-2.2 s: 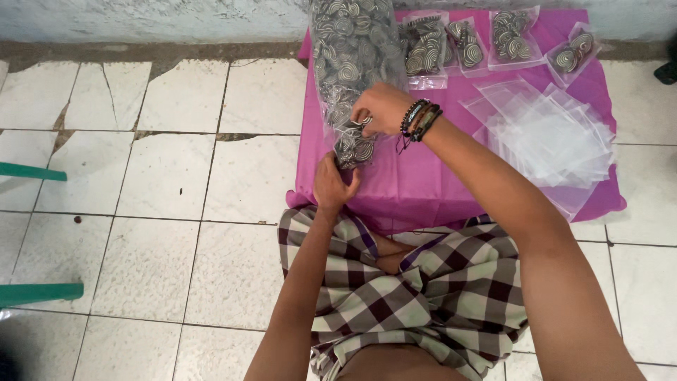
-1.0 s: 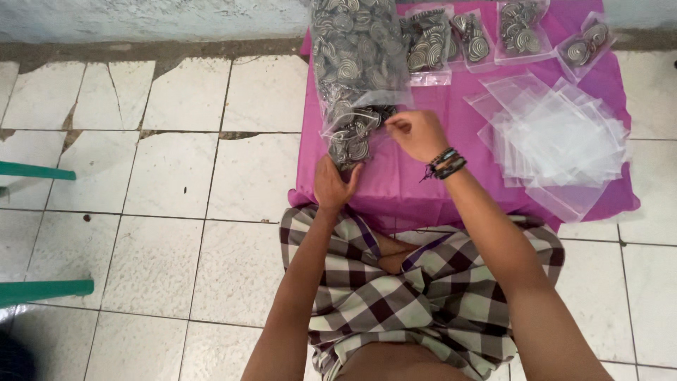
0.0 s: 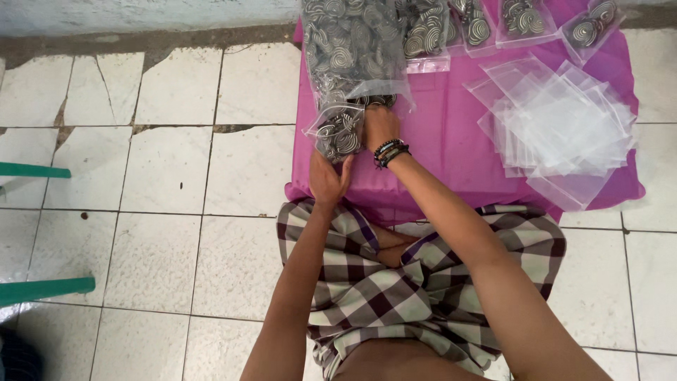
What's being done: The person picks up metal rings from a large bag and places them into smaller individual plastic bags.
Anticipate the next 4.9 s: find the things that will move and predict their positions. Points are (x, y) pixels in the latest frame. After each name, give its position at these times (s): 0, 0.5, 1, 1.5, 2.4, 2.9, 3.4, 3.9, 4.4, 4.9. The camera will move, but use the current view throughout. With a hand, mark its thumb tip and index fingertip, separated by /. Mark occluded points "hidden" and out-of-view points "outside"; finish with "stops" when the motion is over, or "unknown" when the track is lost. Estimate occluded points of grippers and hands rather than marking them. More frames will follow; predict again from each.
dark spiral ring piece: hidden (372, 116) (378, 104) (353, 109) hidden hidden hidden hidden hidden hidden
dark spiral ring piece: hidden hidden hidden hidden hidden hidden hidden (370, 106) (372, 109) (349, 114)
left hand: (353, 156)/(325, 142) (355, 155)/(325, 142) (356, 158)/(329, 148) (359, 161)/(334, 154) (350, 157)/(322, 149) (351, 156)/(324, 148) (352, 156)/(326, 148) (355, 155)/(324, 144) (354, 155)/(323, 142) (359, 159)/(328, 147)
right hand: (368, 122)/(367, 121) (366, 116)/(365, 115) (375, 111)/(377, 102) (340, 108)/(340, 106) (358, 120)/(357, 108) (366, 107)/(377, 102) (373, 118)/(378, 98) (367, 110)/(373, 105) (371, 118)/(376, 108) (347, 117)/(341, 108)

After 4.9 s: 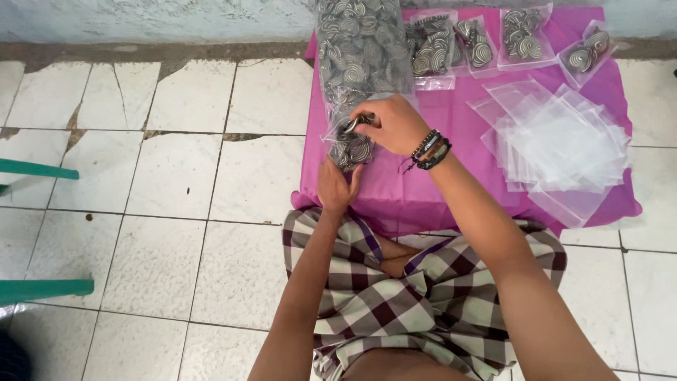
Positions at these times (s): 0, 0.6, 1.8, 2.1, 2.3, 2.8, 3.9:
small zip bag of spiral pieces: (350, 147) (352, 150) (355, 146) (356, 143) (354, 146) (351, 144) (384, 162)
left hand: (364, 168)/(334, 155) (364, 168)/(337, 159) (365, 172)/(343, 162) (365, 170)/(344, 162) (365, 169)/(342, 161) (365, 169)/(341, 159) (408, 179)/(391, 161)
right hand: (356, 125)/(352, 116) (359, 132)/(357, 113) (344, 109)/(347, 107) (338, 99)/(336, 88) (345, 129)/(342, 124) (354, 148)/(351, 128) (396, 169)/(398, 144)

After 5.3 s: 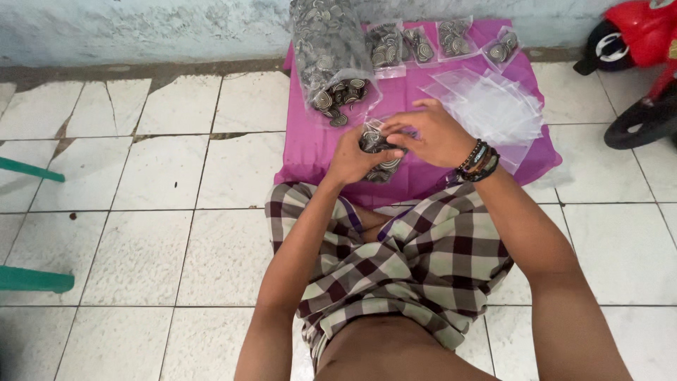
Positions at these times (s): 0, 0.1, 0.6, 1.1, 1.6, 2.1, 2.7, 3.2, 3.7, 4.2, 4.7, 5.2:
small zip bag of spiral pieces: (379, 152) (379, 156) (379, 148) (380, 124) (376, 107) (368, 110) (378, 123) (381, 131) (388, 138) (391, 140) (384, 138) (384, 137)
left hand: (406, 157)/(390, 139) (402, 155)/(388, 138) (388, 133)/(388, 122) (391, 111)/(392, 104) (387, 95)/(387, 85) (373, 90)/(372, 93) (386, 103)/(384, 105) (390, 109)/(388, 109) (403, 122)/(402, 113) (408, 127)/(401, 122) (406, 115)/(398, 112) (393, 116)/(384, 116)
right hand: (388, 136)/(381, 127) (386, 135)/(382, 121) (406, 132)/(412, 124) (403, 117)/(403, 97) (387, 104)/(390, 101) (393, 103)/(391, 99) (396, 121)/(399, 101) (398, 135)/(397, 119) (406, 136)/(405, 137) (406, 136)/(408, 130) (397, 139)/(402, 135) (403, 135)/(404, 132)

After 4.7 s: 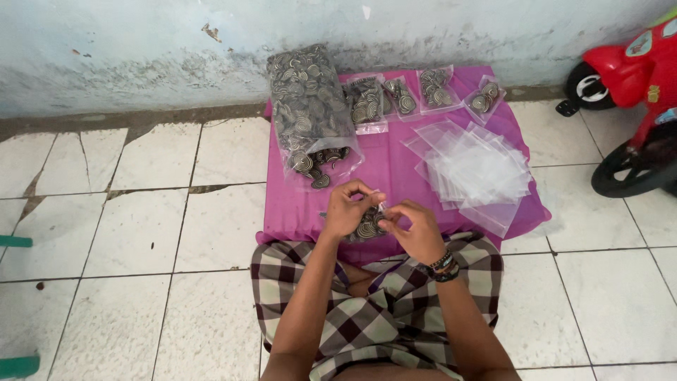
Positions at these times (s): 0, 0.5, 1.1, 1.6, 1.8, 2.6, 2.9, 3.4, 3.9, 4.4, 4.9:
small zip bag of spiral pieces: (365, 221) (365, 221) (362, 218) (357, 220) (358, 222) (347, 218) (344, 211) (344, 215) (352, 223) (358, 228) (362, 223)
left hand: (387, 199)/(379, 196) (374, 200)/(364, 198) (371, 193)/(363, 193) (373, 195)/(365, 192) (372, 196)/(363, 194) (365, 186)/(356, 183) (368, 184)/(361, 178) (373, 196)/(368, 188) (382, 202)/(376, 195) (377, 205)/(376, 197) (374, 207)/(375, 195)
right hand: (379, 222)/(385, 217) (385, 221)/(386, 215) (384, 214)/(387, 215) (379, 217)/(381, 214) (377, 213)/(379, 213) (363, 208)/(366, 204) (364, 201)/(367, 201) (363, 206)/(369, 205) (368, 208)/(371, 208) stops

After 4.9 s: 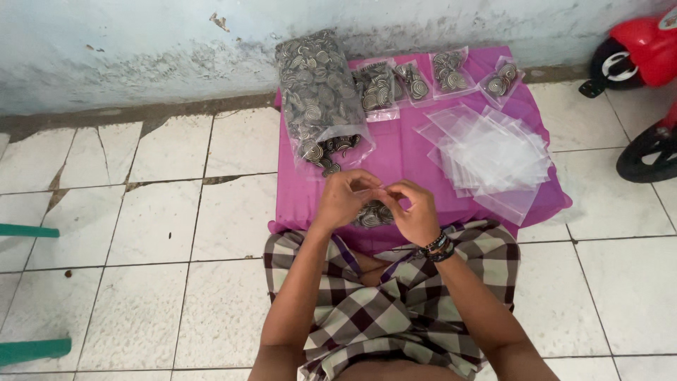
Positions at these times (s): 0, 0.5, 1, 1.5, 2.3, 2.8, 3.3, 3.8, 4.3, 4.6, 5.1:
small zip bag of spiral pieces: (371, 212) (385, 210) (391, 212) (386, 204) (385, 193) (377, 200) (376, 205) (386, 219) (394, 224) (393, 226) (389, 228)
left hand: (383, 196)/(384, 184) (394, 188)/(392, 168) (405, 200)/(403, 194) (400, 190)/(394, 185) (401, 175)/(395, 170) (396, 164)/(387, 162) (396, 187)/(391, 180) (407, 198)/(404, 193) (413, 210)/(412, 205) (418, 202)/(416, 196) (418, 199)/(417, 191)
right hand: (381, 194)/(383, 196) (400, 197)/(399, 200) (404, 202)/(405, 205) (403, 198)/(403, 201) (406, 195)/(409, 191) (410, 198)/(415, 207) (399, 209)/(400, 191) (410, 216)/(411, 219) (418, 233)/(426, 229) (416, 223)/(413, 230) (400, 212)/(419, 237)

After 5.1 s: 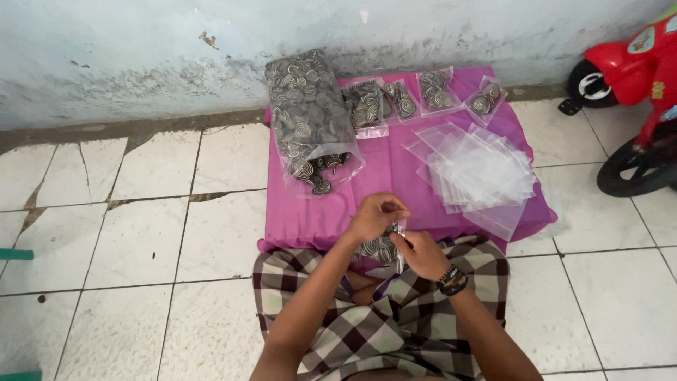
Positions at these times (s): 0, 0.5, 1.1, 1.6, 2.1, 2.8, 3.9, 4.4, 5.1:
small zip bag of spiral pieces: (381, 248) (423, 159) (404, 101) (411, 127) stops
empty clear zip bag: hidden hidden hidden hidden hidden hidden hidden (469, 153) (384, 216)
left hand: (410, 217)/(409, 209) (349, 201)/(344, 194) (346, 206)/(343, 196) (347, 205)/(344, 196) (349, 203)/(348, 194) (347, 210)/(344, 196) (347, 208)/(344, 203) stops
right hand: (392, 231)/(412, 256) (432, 163)/(433, 187) (413, 111)/(407, 120) (415, 161)/(423, 146) (431, 161)/(431, 157) (429, 164)/(438, 143) (454, 157)/(454, 155) (467, 138)/(466, 139) (380, 234)/(376, 233)

